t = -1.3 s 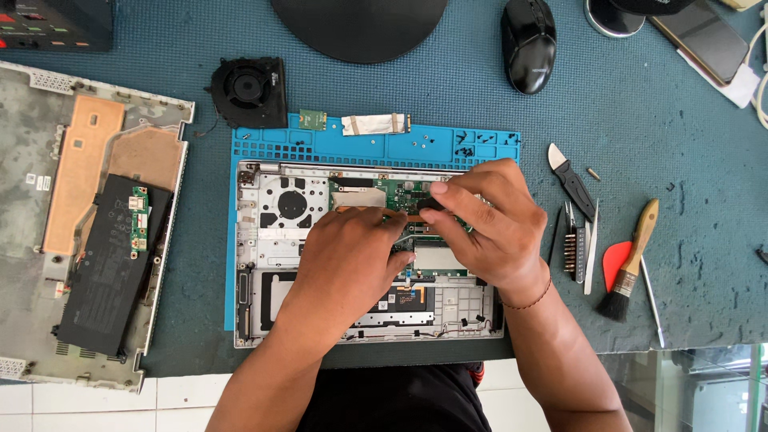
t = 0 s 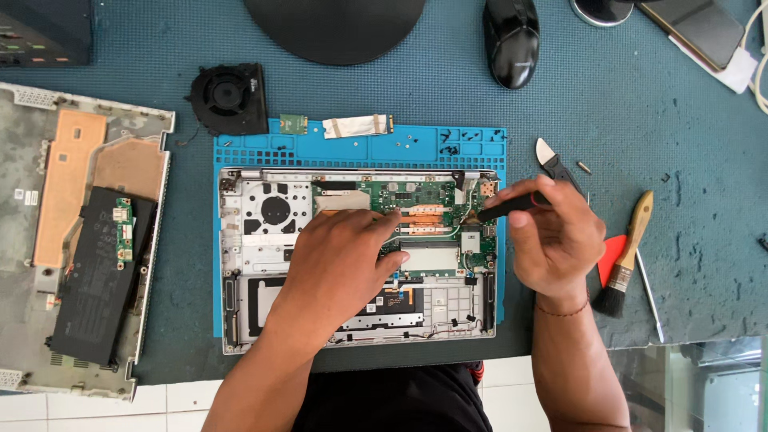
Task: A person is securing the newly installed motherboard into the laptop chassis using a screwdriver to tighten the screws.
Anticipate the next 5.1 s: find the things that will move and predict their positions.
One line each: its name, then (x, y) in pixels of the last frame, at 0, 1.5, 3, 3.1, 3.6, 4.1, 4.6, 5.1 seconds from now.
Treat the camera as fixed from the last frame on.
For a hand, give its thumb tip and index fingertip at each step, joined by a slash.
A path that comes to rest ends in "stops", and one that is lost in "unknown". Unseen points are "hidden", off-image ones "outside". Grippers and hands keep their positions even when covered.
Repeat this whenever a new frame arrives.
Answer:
black and red screwdriver: (494, 211) (480, 227) stops
left hand: (397, 257)/(398, 217) (402, 256)/(403, 216) (426, 277)/(426, 241) stops
right hand: (518, 214)/(544, 176) (479, 235)/(495, 218) (494, 231)/(494, 213) (490, 229)/(490, 212) (478, 240)/(485, 220) (475, 240)/(488, 218) (473, 230)/(490, 214) (481, 227)/(490, 208)

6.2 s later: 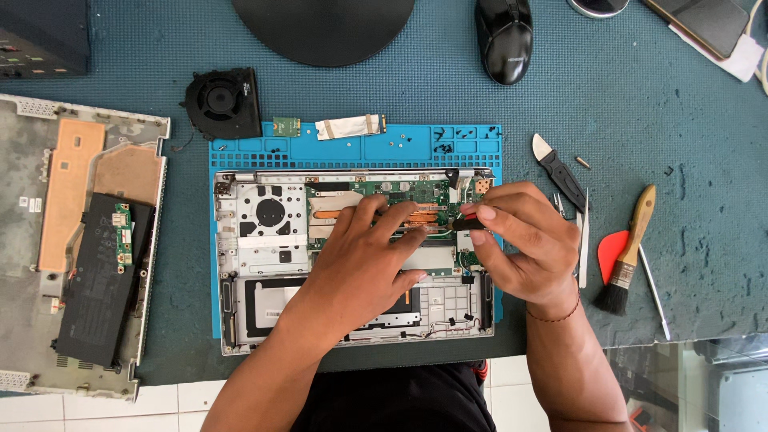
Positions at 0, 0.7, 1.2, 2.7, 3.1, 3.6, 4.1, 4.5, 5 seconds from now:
black and red screwdriver: (466, 223) (501, 211) (482, 227) (474, 222) (484, 221) stops
left hand: (415, 274)/(417, 236) (437, 255)/(437, 212) (427, 238)/(435, 226) (397, 241)/(401, 238) (406, 232)/(407, 230) (407, 229)/(408, 230) (408, 228)/(407, 228) (408, 229)/(414, 231) (415, 233)/(419, 236)
right hand: (474, 227)/(474, 212) (529, 212)/(574, 171) (511, 217)/(533, 213) (511, 219)/(525, 211) (523, 221)/(535, 213) (525, 220)/(538, 214) (528, 220)/(539, 214) (531, 208)/(535, 206) (530, 204)/(525, 206)

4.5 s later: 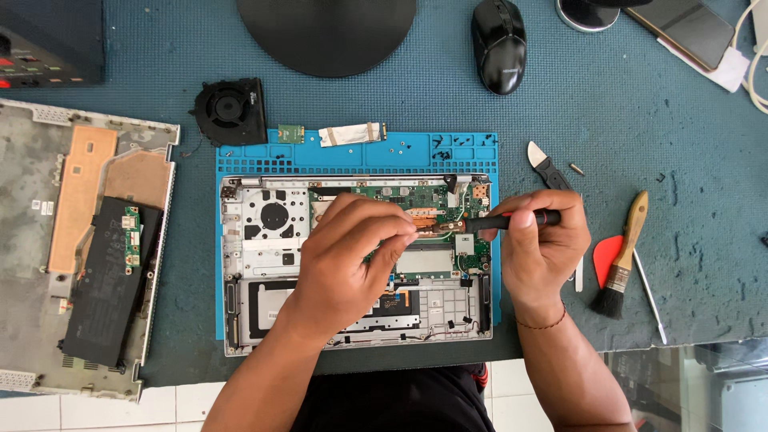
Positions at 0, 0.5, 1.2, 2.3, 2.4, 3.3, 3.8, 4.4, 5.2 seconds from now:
black and red screwdriver: (485, 223) (484, 223) (488, 225) (532, 202) (515, 204) (488, 205) (475, 204) (466, 200) (466, 205)
left hand: (408, 230)/(413, 232) (414, 234)/(418, 237) (416, 236)/(417, 236) (431, 260)/(432, 228) (429, 252)/(432, 233) (428, 264)/(429, 242) (427, 271)/(429, 243) stops
right hand: (526, 212)/(530, 210) (524, 208)/(521, 211) (532, 216)/(528, 215) (548, 202)/(589, 180) (523, 211)/(584, 174) (491, 209)/(526, 178) (477, 210)/(503, 174) (466, 208)/(476, 172) (466, 210)/(474, 186)

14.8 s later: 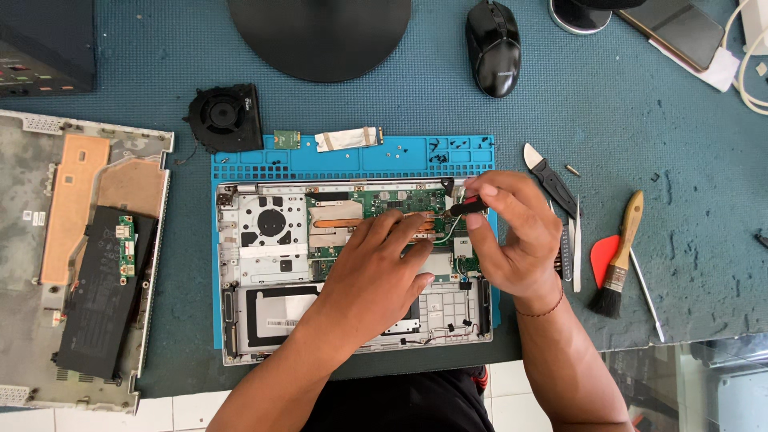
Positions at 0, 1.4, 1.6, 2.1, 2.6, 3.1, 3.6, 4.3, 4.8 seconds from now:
black and red screwdriver: (466, 208) (468, 206) (467, 208) (466, 207) (463, 210) (463, 209) (461, 210) (490, 212) (468, 218)
left hand: (428, 277)/(427, 246) (369, 238)/(389, 215) (369, 240)/(390, 217) (375, 241)/(394, 220) (384, 237)/(397, 219) (390, 238)/(400, 220) (393, 239)/(403, 224) (428, 253)/(436, 218) (417, 243)/(426, 240)
right hand: (471, 211)/(478, 187) (474, 211)/(481, 183) (466, 212)/(482, 191) (461, 212)/(481, 185) (458, 214)/(475, 192) (461, 212)/(477, 192) (464, 213)/(471, 195) (506, 211)/(548, 173) (474, 215)/(507, 200)

